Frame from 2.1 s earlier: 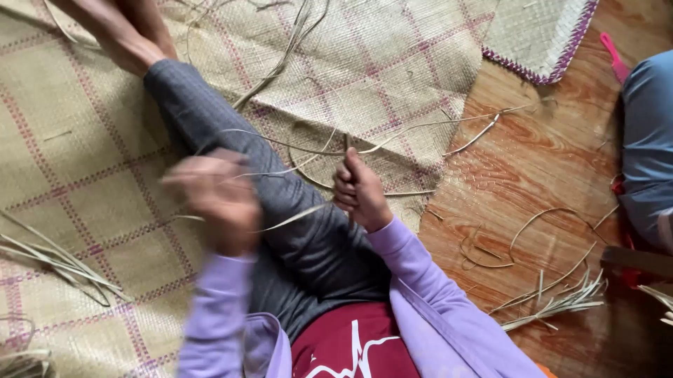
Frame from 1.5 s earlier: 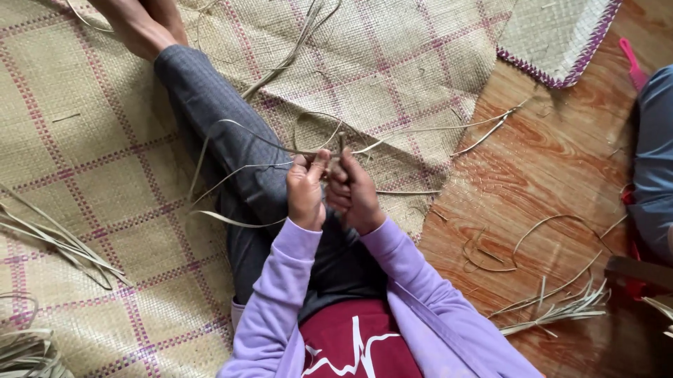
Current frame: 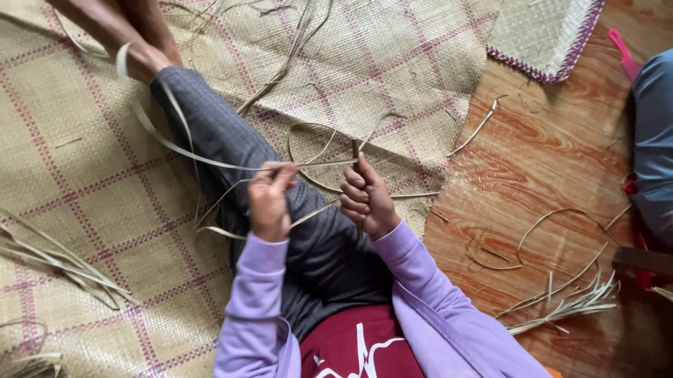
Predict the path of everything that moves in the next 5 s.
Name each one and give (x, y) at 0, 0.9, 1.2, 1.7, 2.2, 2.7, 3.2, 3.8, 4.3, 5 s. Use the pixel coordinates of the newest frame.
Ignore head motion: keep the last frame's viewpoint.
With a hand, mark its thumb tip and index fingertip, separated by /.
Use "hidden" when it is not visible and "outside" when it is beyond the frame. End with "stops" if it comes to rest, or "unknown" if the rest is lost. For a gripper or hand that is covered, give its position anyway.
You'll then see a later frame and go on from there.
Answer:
flat brown scraping stick: (356, 181) (343, 177) (356, 179) (381, 202) (366, 166) (367, 140) (383, 167) (356, 181) (472, 142) (328, 152)
long dried leaf strip: (289, 166) (311, 164) (306, 148) (271, 130) (291, 151) (294, 159) (291, 155) (303, 160) (312, 143) (297, 165)
left hand: (298, 165)/(296, 165) (337, 156)/(340, 157) (331, 139)/(336, 149) (271, 117)/(275, 127) (323, 144)/(321, 157) (326, 148)/(325, 157) (300, 147)/(302, 153) (343, 159)/(340, 156) (189, 160)/(192, 160) (320, 161)/(315, 165)
right hand: (365, 153)/(364, 184) (350, 159)/(342, 187) (367, 155)/(357, 184) (400, 179)/(387, 214) (366, 152)/(335, 146) (363, 113)/(359, 146) (377, 147)/(369, 158) (360, 165)/(351, 186) (499, 122)/(476, 141) (314, 146)/(320, 170)

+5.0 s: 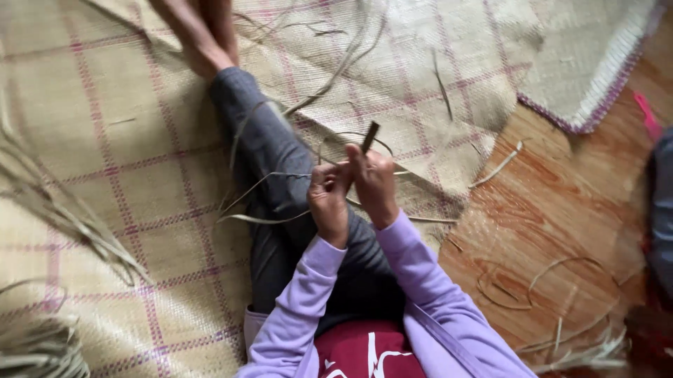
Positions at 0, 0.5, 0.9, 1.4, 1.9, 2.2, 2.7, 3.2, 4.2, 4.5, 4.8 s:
flat brown scraping stick: (360, 158) (369, 154) (397, 146) (464, 159) (418, 167) (372, 177) (356, 172) (361, 178) (342, 180) (348, 183) (363, 187)
long dried leaf strip: (328, 166) (332, 164) (305, 169) (276, 173) (276, 144) (355, 169) (327, 165) (321, 159) (331, 175) (312, 170) (293, 168)
left hand: (350, 165)/(345, 168) (345, 159)/(343, 165) (280, 163)/(271, 173) (101, 193)/(105, 181) (238, 144)/(249, 141) (361, 174)/(359, 176) (333, 163)/(332, 168) (303, 146)/(303, 150) (335, 180)/(333, 173) (318, 168)/(317, 172) (279, 161)/(278, 163)
right hand: (348, 149)/(349, 173) (363, 132)/(357, 164) (394, 128)/(393, 156) (468, 140)/(464, 164) (421, 153)/(425, 139) (375, 174)/(366, 198) (348, 176)/(355, 183) (367, 171)/(366, 200) (349, 169)/(342, 200) (358, 167)/(352, 199) (372, 165)/(369, 196)

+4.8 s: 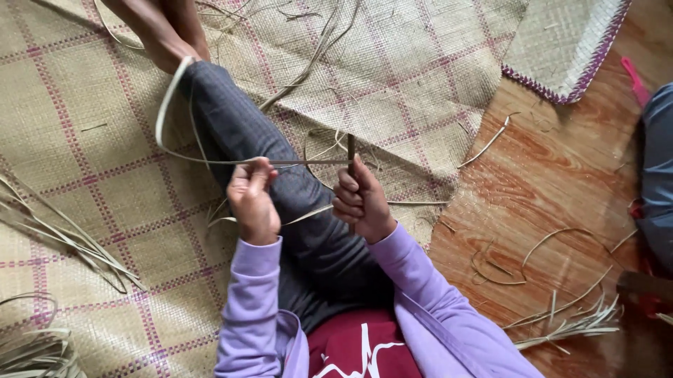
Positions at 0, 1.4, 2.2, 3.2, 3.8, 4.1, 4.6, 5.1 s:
flat brown scraping stick: (351, 178) (444, 184) (425, 189) (393, 180) (388, 180) (383, 180) (380, 181) (385, 204)
long dried leaf strip: (279, 163) (173, 73) (230, 92) hidden hidden hidden hidden hidden
folded dried leaf strip: (300, 218) (300, 218) (292, 204) (373, 153) (370, 153) (367, 154) (363, 159) (365, 180)
left hand: (262, 158)/(262, 159) (70, 81)/(52, 68) (220, 198)/(223, 200) (373, 164)/(370, 164) (371, 167)/(371, 166) (370, 167)/(369, 169) (364, 162)/(365, 163) (360, 153)/(360, 156)
right hand: (359, 156)/(357, 187) (450, 163)/(437, 172) (428, 169)/(413, 177) (375, 174)/(376, 177) (374, 172)/(372, 175) (374, 170)/(370, 175) (368, 177)/(366, 184) (375, 199)/(375, 208)

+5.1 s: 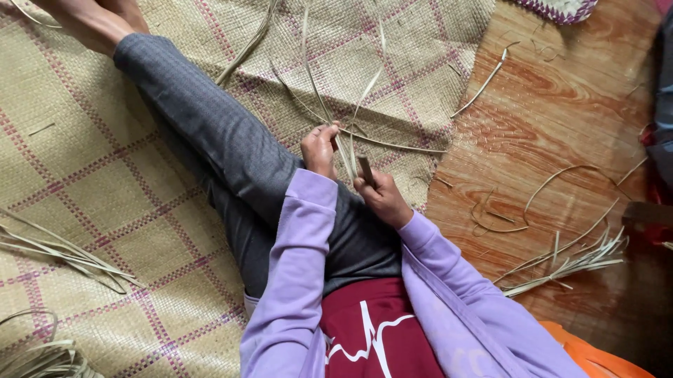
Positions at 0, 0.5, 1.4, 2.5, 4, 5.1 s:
flat brown scraping stick: (368, 181) (379, 155) (370, 126) (419, 23) (358, 135) (361, 127)
folded dried leaf strip: (345, 152) (351, 124) (358, 104) (366, 119) (347, 128) (363, 142)
left hand: (334, 125)/(335, 128) (355, 146)/(354, 144) (347, 137)/(349, 142) (332, 188)/(335, 192) (336, 143)/(340, 151) (348, 145)/(350, 155)
right hand: (356, 177)/(358, 187) (357, 152)/(362, 151) (351, 123)/(351, 128) (408, 10)/(399, 8) (344, 138)/(345, 136) (351, 129)/(351, 131)

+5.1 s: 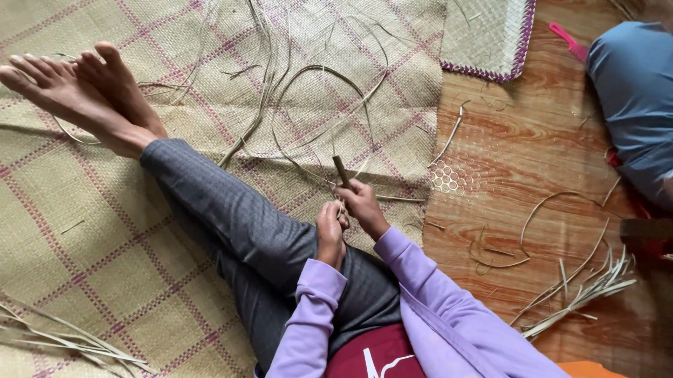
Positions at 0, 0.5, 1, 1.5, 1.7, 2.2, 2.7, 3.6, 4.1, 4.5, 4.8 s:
flat brown scraping stick: (345, 184) (355, 136) (366, 117) (409, 94) (345, 178) (326, 200) (316, 206) (398, 142) (316, 231) (333, 205) (369, 175)
folded dried leaf strip: (341, 194) (342, 190) (319, 219) (298, 204) (308, 200) (322, 217) (310, 216) (309, 239) (320, 211) (317, 243) (292, 267)
left hand: (337, 201)/(341, 209) (336, 218)/(340, 227) (295, 282)/(299, 292) (295, 246)/(300, 246) (304, 231)/(308, 236) (315, 228)/(319, 234) (318, 227)/(323, 232) (270, 275)/(272, 284) (315, 248)/(315, 255) (300, 277)/(303, 284) (222, 343)/(225, 333)
right hand: (336, 187)/(337, 189) (347, 133)/(343, 132) (362, 109)/(355, 108) (395, 83)/(393, 105) (326, 173)/(327, 182) (313, 195)/(329, 203) (303, 203)/(322, 213) (387, 131)/(400, 143) (301, 229)/(320, 239) (321, 199)/(339, 209) (359, 167)/(373, 181)

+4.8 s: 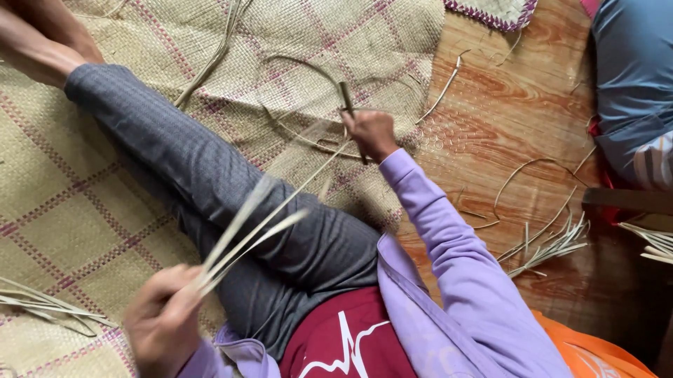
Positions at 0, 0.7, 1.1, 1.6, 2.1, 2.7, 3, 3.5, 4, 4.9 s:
flat brown scraping stick: (353, 123) (319, 162) (532, 27) (301, 173) (333, 127) (335, 166) (335, 162) (333, 116) outside (336, 151)
folded dried leaf strip: (268, 218) (287, 180) (207, 209) (274, 185) (290, 197) (285, 167) (297, 160) (319, 162) (326, 146) (312, 152)
left hand: (192, 301)/(196, 291) (309, 192)/(306, 188) (258, 190)/(255, 196) (298, 195)/(302, 196) (297, 205)/(303, 215) (305, 165)/(312, 174) (315, 162)/(320, 174) (324, 170)/(325, 175) (323, 188)/(324, 193) (318, 156)/(322, 159)
right hand: (343, 113)/(357, 130) (309, 150)/(316, 156) outside/(541, 4) (285, 166)/(307, 182) (318, 120)/(341, 138) (321, 158)/(314, 156) (317, 154)/(311, 152) (320, 105)/(316, 105) outside (318, 146)/(317, 148)

